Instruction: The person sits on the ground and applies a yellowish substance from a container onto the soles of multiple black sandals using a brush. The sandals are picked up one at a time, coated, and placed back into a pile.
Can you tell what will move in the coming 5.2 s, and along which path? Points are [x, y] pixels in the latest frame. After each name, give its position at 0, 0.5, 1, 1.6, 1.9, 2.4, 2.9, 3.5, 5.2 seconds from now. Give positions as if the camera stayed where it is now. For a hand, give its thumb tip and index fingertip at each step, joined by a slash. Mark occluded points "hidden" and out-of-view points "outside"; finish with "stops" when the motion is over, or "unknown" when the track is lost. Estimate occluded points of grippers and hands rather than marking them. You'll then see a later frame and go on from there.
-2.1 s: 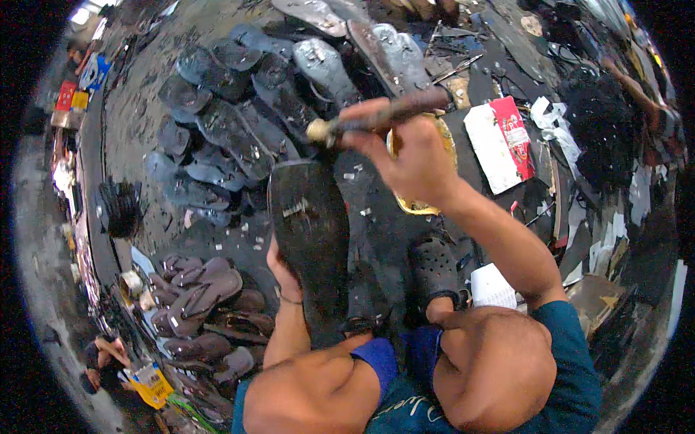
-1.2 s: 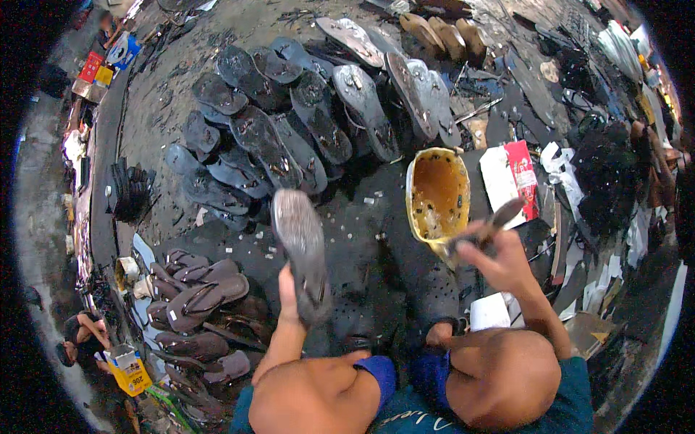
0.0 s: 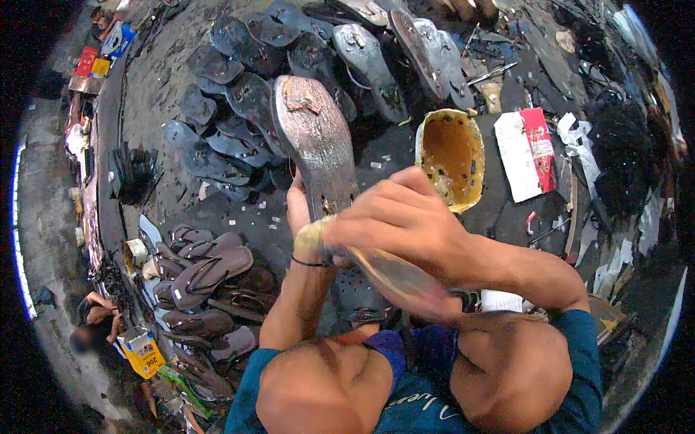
wooden-handled glue brush: [375, 266] [477, 184] [508, 144] [492, 204] [495, 210] [353, 243] [353, 227] [465, 141] [353, 225]
dark flip-flop sandal: [317, 157] [308, 3] [323, 5] stops
dark flip-flop sandal: [211, 277] [211, 277] [192, 280] [322, 251] [325, 242] [332, 222] [352, 232] [317, 260] [342, 170]
left hand: [296, 169]/[326, 160] [283, 22]/[297, 14] [244, 260]/[235, 243] [322, 297]/[331, 275] [345, 242]/[320, 219] [295, 186]/[324, 168] [302, 203]/[329, 177] [297, 267]/[321, 255] [292, 187]/[316, 177]
right hand: [363, 258]/[327, 234] [451, 199]/[450, 187] [484, 152]/[488, 144] [483, 212]/[497, 208] [481, 224]/[479, 215] [350, 253]/[331, 238] [358, 216]/[349, 195] [453, 153]/[458, 142] [363, 275]/[335, 263]

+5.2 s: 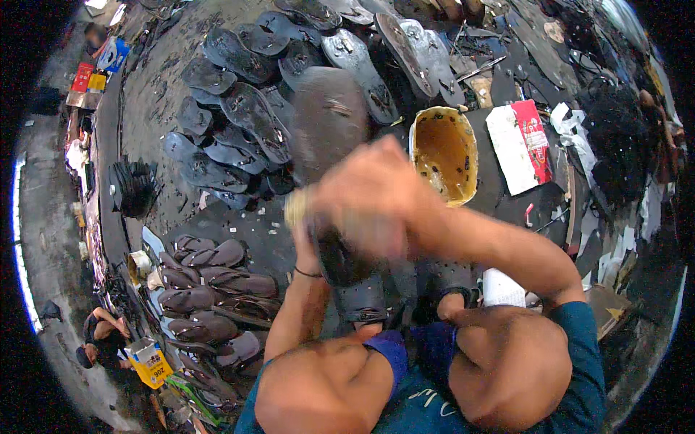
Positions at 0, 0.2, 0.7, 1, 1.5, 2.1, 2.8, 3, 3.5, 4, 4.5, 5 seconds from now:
wooden-handled glue brush: [342, 219] [361, 333] [401, 225] [458, 185] [493, 156] [452, 188] [375, 169] [363, 134] [452, 143] [482, 182] [373, 282] [356, 288]
dark flip-flop sandal: [332, 168] [312, 165] [271, 112] [281, 85] stops
dark flip-flop sandal: hidden hidden hidden hidden [180, 297] [335, 234] [328, 219] [350, 232] [317, 272] [308, 235] [284, 176] [320, 166]
left hand: [287, 188]/[310, 178] [285, 175]/[306, 161] [262, 129]/[264, 120] [292, 140]/[297, 139] [182, 295]/[181, 297] [358, 232]/[337, 206] [286, 196]/[320, 169] [301, 202]/[338, 182] [284, 254]/[306, 241] [294, 244]/[317, 236] [267, 195]/[299, 183] [302, 179]/[331, 171]
right hand: [354, 267]/[326, 256] [360, 297]/[323, 290] [394, 245]/[387, 232] [436, 190]/[435, 179] [479, 171]/[482, 165] [435, 205]/[432, 195] [363, 201]/[355, 184] [366, 160]/[360, 142] [431, 165]/[432, 155] [456, 213]/[457, 201] [366, 270]/[345, 261] [351, 265]/[319, 249]

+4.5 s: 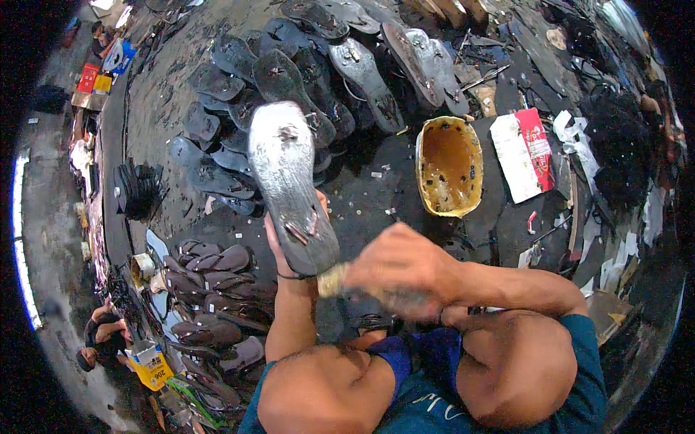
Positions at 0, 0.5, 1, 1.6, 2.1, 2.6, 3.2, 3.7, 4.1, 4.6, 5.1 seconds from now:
wooden-handled glue brush: [378, 291] [362, 297] [407, 239] [477, 160] [487, 188] [476, 198] [388, 185] [380, 229] [393, 113] [458, 151] [481, 202]
dark flip-flop sandal: [291, 187] [326, 178] [319, 90] [286, 94] stops
dark flip-flop sandal: hidden hidden hidden hidden hidden [333, 273] [344, 237] [327, 230] [345, 237] [313, 269] [303, 241]
left hand: [274, 206]/[306, 194] [308, 190]/[337, 183] [292, 104]/[313, 94] [306, 228]/[303, 217] [211, 260]/[213, 254] [353, 288]/[335, 270] [324, 208]/[349, 197] [297, 208]/[342, 178] [298, 220]/[338, 187] [284, 257]/[303, 238] [298, 241]/[322, 230]
right hand: [371, 279]/[351, 271] [357, 275]/[326, 259] [390, 259]/[379, 244] [472, 163]/[475, 154] [472, 198]/[482, 195] [467, 220]/[486, 210] [373, 212]/[361, 193] [369, 234]/[357, 218] [382, 139]/[380, 119] [440, 174]/[441, 165] [464, 230]/[462, 216]

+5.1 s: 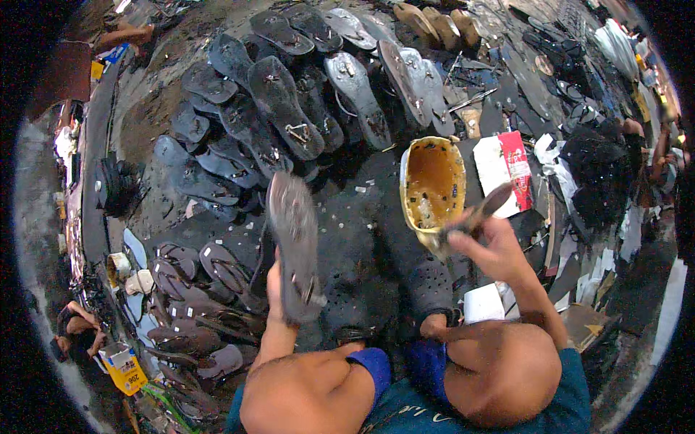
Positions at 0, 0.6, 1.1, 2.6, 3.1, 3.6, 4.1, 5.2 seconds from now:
wooden-handled glue brush: [471, 220] [362, 236] [358, 314] [470, 196] [479, 240] [400, 158] [392, 237] [489, 172]
dark flip-flop sandal: [294, 247] [307, 189] [327, 180] [346, 85] stops
dark flip-flop sandal: hidden hidden hidden hidden [330, 264] [351, 224] [333, 226] [304, 283]
left hand: [287, 247]/[310, 238] [290, 208]/[319, 200] [309, 189]/[330, 178] [290, 218]/[273, 202] [348, 285]/[338, 257] [322, 201]/[344, 188] [306, 208]/[335, 188] [276, 291]/[294, 283]
right hand: [454, 246]/[452, 232] [369, 262]/[347, 233] [359, 297]/[332, 285] [451, 202]/[455, 190] [466, 250]/[474, 239] [382, 188]/[376, 167] [379, 244]/[373, 230] [465, 183]/[469, 168]

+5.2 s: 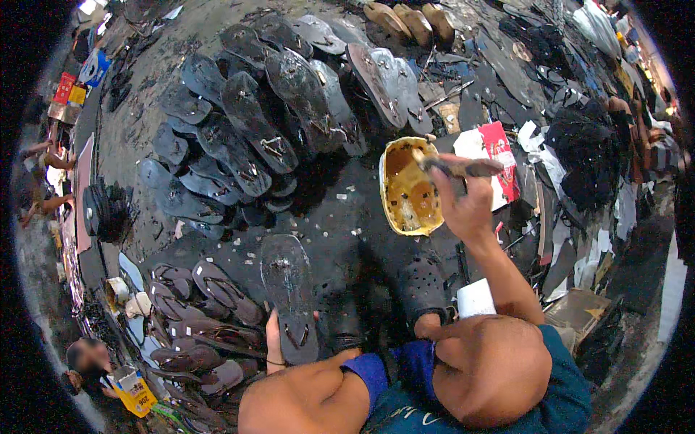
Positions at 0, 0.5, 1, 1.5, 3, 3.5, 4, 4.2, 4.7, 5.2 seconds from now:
wooden-handled glue brush: [458, 167] [336, 241] [346, 267] [350, 357] [438, 231] [420, 183] [327, 215] [372, 149] [363, 143] [412, 180]
dark flip-flop sandal: [290, 297] [293, 203] [260, 206] [289, 195] [301, 99] stops
dark flip-flop sandal: [226, 293] [226, 293] [226, 293] [226, 293] [328, 281] [353, 272] [333, 264] [300, 249] [300, 257] [296, 293]
left hand: [263, 309]/[279, 299] [275, 212]/[302, 200] [250, 223]/[269, 209] [269, 207]/[299, 195] [352, 287]/[345, 268] [368, 279]/[376, 256] [283, 230]/[314, 209] [265, 238]/[295, 210] [258, 246]/[290, 207] [277, 304]/[301, 294]
right hand: [434, 181]/[437, 166] [331, 256]/[322, 239] [344, 294]/[319, 277] [341, 327]/[310, 316] [428, 252]/[426, 239] [413, 186]/[396, 178] [340, 215]/[323, 201] [346, 184]/[340, 155] [344, 175]/[336, 160] [415, 185]/[417, 174]

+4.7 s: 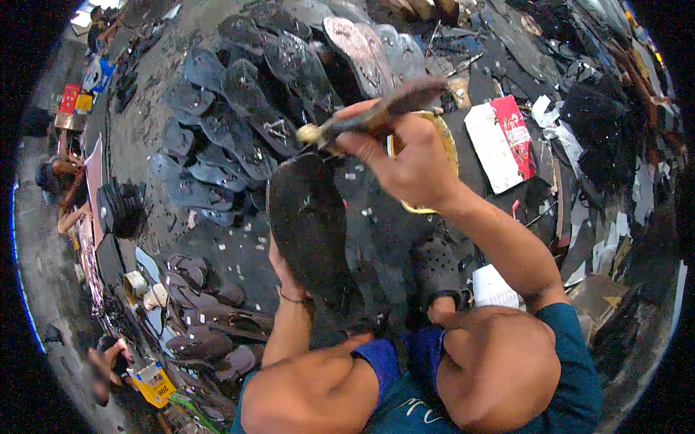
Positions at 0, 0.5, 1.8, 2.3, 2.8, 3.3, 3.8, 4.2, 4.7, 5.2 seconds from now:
wooden-handled glue brush: [371, 116] [429, 156] [325, 193] [388, 229] [434, 158] [471, 232] [324, 234] [347, 221] [340, 273] [482, 169]
dark flip-flop sandal: [312, 237] [312, 275] [331, 193] [215, 179] stops
dark flip-flop sandal: hidden hidden hidden [176, 286] [182, 305] [285, 255] [302, 246] [300, 239] [281, 250] [293, 275]
left hand: [269, 226]/[301, 186] [293, 285]/[317, 275] [277, 203]/[301, 190] [209, 199]/[217, 184] [200, 278]/[192, 285] [337, 265]/[318, 244] [286, 215]/[310, 199] [269, 220]/[297, 193] [253, 227]/[278, 196] [284, 284]/[310, 277]
right hand: [353, 150]/[345, 135] [431, 161]/[434, 151] [336, 238]/[302, 229] [378, 237]/[368, 223] [438, 159]/[442, 149] [464, 233]/[470, 221] [331, 250]/[311, 238] [346, 238]/[331, 223] [342, 276]/[330, 267] [461, 189]/[470, 178]

